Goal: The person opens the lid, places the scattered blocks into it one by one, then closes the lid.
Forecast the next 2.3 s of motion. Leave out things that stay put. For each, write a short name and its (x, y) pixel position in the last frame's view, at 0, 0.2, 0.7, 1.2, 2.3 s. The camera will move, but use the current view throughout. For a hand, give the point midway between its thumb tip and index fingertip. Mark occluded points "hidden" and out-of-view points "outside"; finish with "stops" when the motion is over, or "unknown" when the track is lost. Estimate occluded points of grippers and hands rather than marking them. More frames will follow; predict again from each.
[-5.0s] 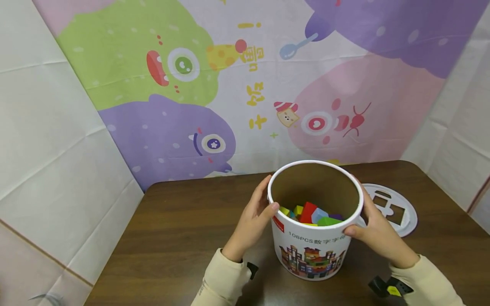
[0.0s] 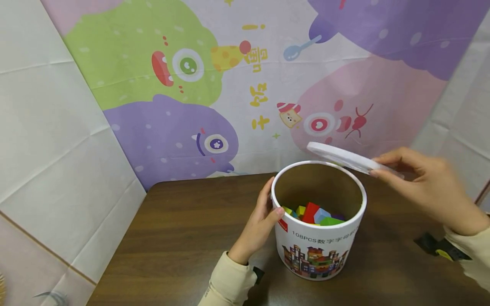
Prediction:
white round lid with shape cutouts: (352, 160) (340, 169) (326, 186) (321, 190) (319, 191)
right hand: (363, 168) (352, 186) (330, 216) (321, 226) (343, 181)

